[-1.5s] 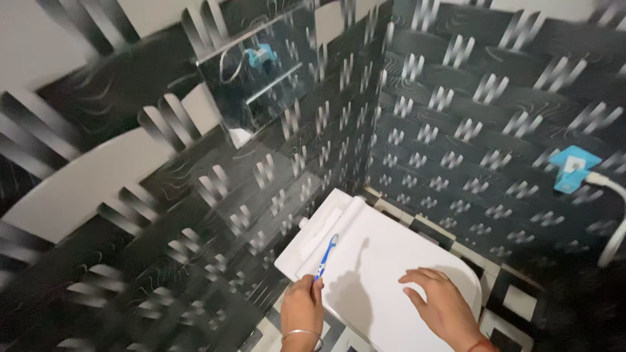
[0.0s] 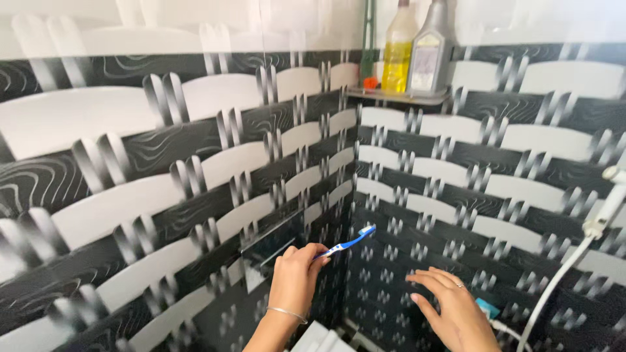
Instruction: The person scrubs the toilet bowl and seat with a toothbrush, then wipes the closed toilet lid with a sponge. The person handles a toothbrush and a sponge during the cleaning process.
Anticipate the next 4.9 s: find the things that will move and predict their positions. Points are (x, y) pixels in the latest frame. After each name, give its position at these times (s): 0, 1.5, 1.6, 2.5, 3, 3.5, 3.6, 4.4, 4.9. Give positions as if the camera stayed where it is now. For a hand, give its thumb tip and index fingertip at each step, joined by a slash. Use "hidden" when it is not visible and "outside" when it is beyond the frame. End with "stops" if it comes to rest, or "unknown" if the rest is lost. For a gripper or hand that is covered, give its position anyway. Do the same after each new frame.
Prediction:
blue and white toothbrush: (340, 247) (392, 78) (395, 75) (403, 90) (405, 90) hidden hidden hidden hidden
left hand: (326, 257)/(324, 251) (375, 78)/(379, 73) (379, 75)/(383, 71) (385, 84)/(393, 85) (380, 94)/(400, 84) (394, 107)/(408, 81) (405, 102)/(419, 78) outside unknown
right hand: (413, 297)/(410, 276) (434, 131)/(434, 116) (437, 122)/(439, 107) (463, 99)/(467, 87) (489, 104)/(491, 89) (578, 118)/(587, 100) (602, 121)/(612, 101) outside unknown

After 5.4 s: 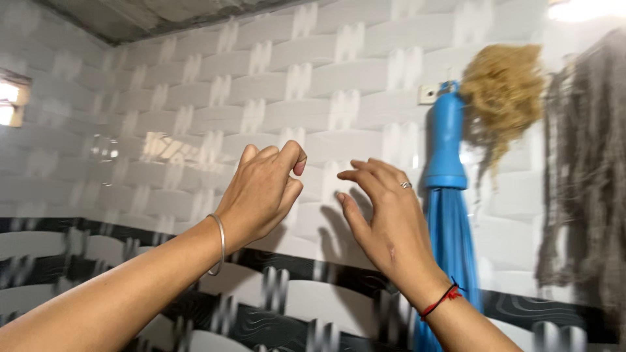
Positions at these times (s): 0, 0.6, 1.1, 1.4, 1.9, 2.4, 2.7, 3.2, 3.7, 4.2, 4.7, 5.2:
yellow fibrous sponge: (503, 92) (503, 92) (498, 63) (494, 51) outside (325, 62) (215, 123) (33, 222) outside hidden hidden hidden
left hand: (291, 180)/(294, 175) (387, 121)/(394, 121) (400, 103)/(409, 111) (392, 96)/(397, 107) (354, 95)/(361, 99) (278, 122)/(271, 108) (201, 157)/(187, 123) (45, 272)/(17, 188) outside unknown
right hand: (341, 198)/(344, 178) (467, 142)/(478, 105) (477, 111)/(489, 60) (513, 65)/(515, 40) (459, 19)/outside (350, 93)/(346, 63) (251, 156)/(242, 125) (76, 256)/(76, 215) outside unknown

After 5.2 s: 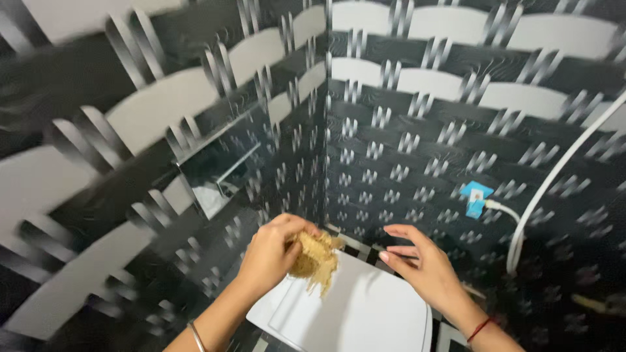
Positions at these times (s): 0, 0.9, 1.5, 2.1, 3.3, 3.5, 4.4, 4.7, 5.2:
yellow fibrous sponge: (312, 256) (302, 256) (303, 277) (309, 264) (328, 222) (325, 226) (296, 271) (286, 276) (292, 254)
left hand: (295, 243)/(316, 231) (311, 269)/(314, 258) (307, 298)/(308, 272) (313, 280)/(314, 260) (332, 233)/(334, 217) (327, 238)/(330, 223) (296, 289)/(300, 267) (288, 296)/(289, 271) (295, 267)/(295, 247)
right hand: (384, 255)/(388, 230) (365, 285)/(365, 269) (360, 299)/(352, 261) (359, 297)/(353, 258) (358, 292)/(350, 256) (358, 293)/(351, 257) (357, 300)/(351, 260) stops

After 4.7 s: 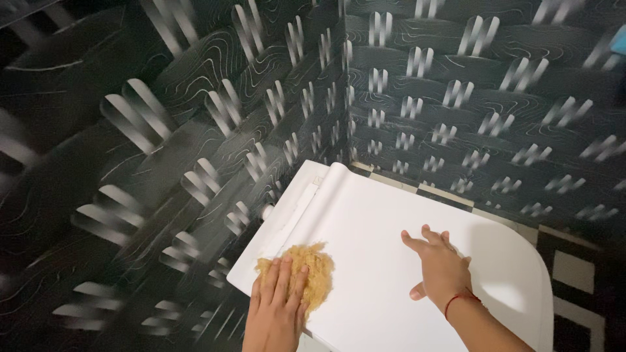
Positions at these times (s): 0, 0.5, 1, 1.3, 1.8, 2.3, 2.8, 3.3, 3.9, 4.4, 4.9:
yellow fibrous sponge: (298, 274) (307, 237) (335, 188) (342, 172) (342, 186) (331, 214) (322, 252) (326, 250) (403, 267) (465, 254) (491, 216)
left hand: (306, 304)/(302, 266) (314, 256)/(311, 225) (337, 206)/(339, 178) (346, 189)/(350, 166) (348, 202)/(346, 183) (339, 232)/(333, 209) (331, 263)/(322, 257) (327, 266)/(331, 250) (416, 292)/(413, 268) (481, 278)/(483, 256) (508, 240)/(511, 217)
right hand: (421, 302)/(404, 236) (420, 302)/(401, 234) (420, 304)/(401, 235) (420, 303)/(400, 235) (420, 302)/(398, 235) (407, 284)/(406, 231) (454, 275)/(467, 247) (468, 265)/(486, 242) (486, 264)/(494, 240) (505, 267)/(519, 242) (498, 266)/(519, 241)

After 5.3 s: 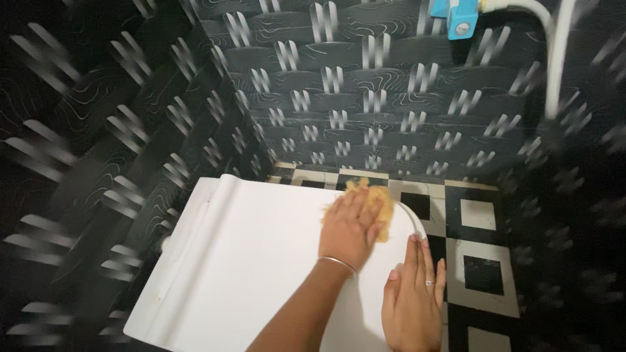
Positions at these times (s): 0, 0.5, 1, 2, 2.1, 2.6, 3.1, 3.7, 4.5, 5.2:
yellow fibrous sponge: (362, 209) (294, 198) (257, 198) (342, 200) (352, 202) (397, 207) (413, 236) (406, 279) (411, 300) (410, 222)
left hand: (380, 225)/(379, 201) (312, 204)/(308, 183) (272, 204)/(264, 186) (360, 211)/(354, 188) (371, 212)/(364, 188) (417, 222)/(416, 199) (438, 266)/(437, 245) (425, 307)/(432, 282) (429, 334)/(436, 309) (425, 244)/(429, 223)
right hand: (395, 275)/(416, 239) (401, 268)/(421, 238) (400, 268)/(420, 236) (407, 262)/(426, 230) (409, 262)/(428, 230) (420, 261)/(439, 231) (439, 265)/(457, 231) (462, 297)/(468, 267) (463, 298)/(462, 269) (463, 294)/(455, 265)

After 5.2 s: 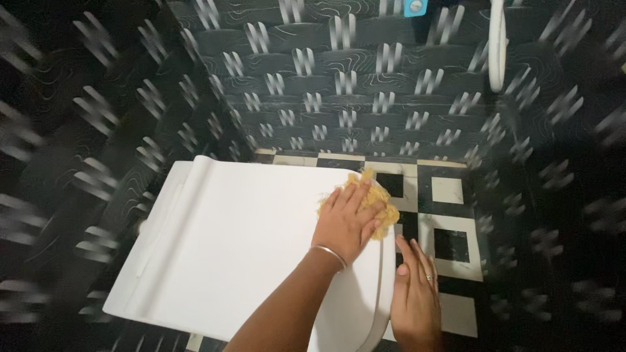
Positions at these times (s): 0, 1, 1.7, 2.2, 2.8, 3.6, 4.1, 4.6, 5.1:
yellow fibrous sponge: (364, 203) (346, 234) (331, 270) (213, 266) (178, 288) (299, 314) (352, 314) (333, 334) (233, 312)
left hand: (377, 223)/(381, 204) (362, 251)/(364, 229) (348, 293)/(349, 262) (231, 280)/(227, 252) (198, 300)/(190, 273) (320, 336)/(315, 300) (385, 345)/(374, 303) outside/(359, 336) (251, 348)/(249, 305)
right hand: (408, 266)/(404, 241) (399, 261)/(388, 247) (385, 285)/(376, 259) (377, 291)/(370, 262) (365, 286)/(347, 260) (376, 278)/(358, 253) (398, 279)/(379, 252) (371, 295)/(373, 272) (306, 314)/(311, 283)

